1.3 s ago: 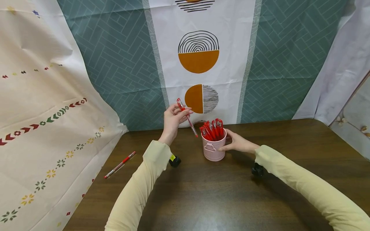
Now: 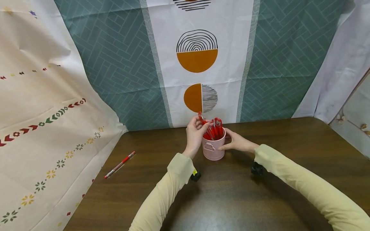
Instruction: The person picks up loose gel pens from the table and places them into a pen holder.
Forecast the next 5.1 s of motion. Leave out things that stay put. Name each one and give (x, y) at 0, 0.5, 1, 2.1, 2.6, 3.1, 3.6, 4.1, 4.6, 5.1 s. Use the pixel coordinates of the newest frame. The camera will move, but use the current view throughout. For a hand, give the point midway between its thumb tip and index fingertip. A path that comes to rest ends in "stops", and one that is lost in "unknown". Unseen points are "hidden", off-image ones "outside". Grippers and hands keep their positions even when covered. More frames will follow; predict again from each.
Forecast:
left hand: (206, 121) (210, 125) (206, 128) (201, 130) (201, 132) (202, 130) (195, 125) (185, 122) (171, 122) (156, 132)

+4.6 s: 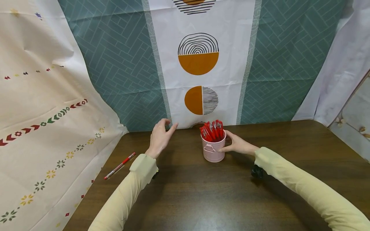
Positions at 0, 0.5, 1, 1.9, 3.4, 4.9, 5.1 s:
red gel pen: (120, 166) (120, 166) hidden hidden (133, 155) (136, 144) (137, 143)
left hand: (172, 124) (157, 134) (145, 144) (132, 149) (128, 161) (130, 149) (135, 145)

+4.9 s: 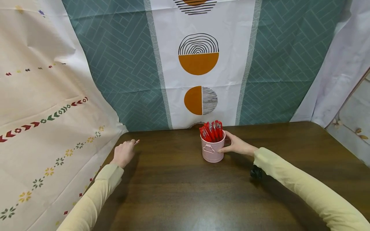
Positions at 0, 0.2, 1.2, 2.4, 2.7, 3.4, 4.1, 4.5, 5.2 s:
red gel pen: (136, 142) (137, 141) (150, 140) (175, 126) (186, 120) (207, 122) (209, 128) stops
left hand: (129, 148) (134, 144) (149, 131) (175, 116) (185, 110) (206, 112) (209, 123) (208, 120) (207, 123)

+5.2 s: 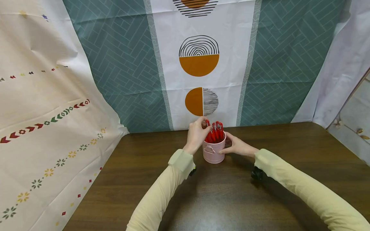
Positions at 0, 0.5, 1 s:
left hand: (208, 124) (206, 128) (206, 131)

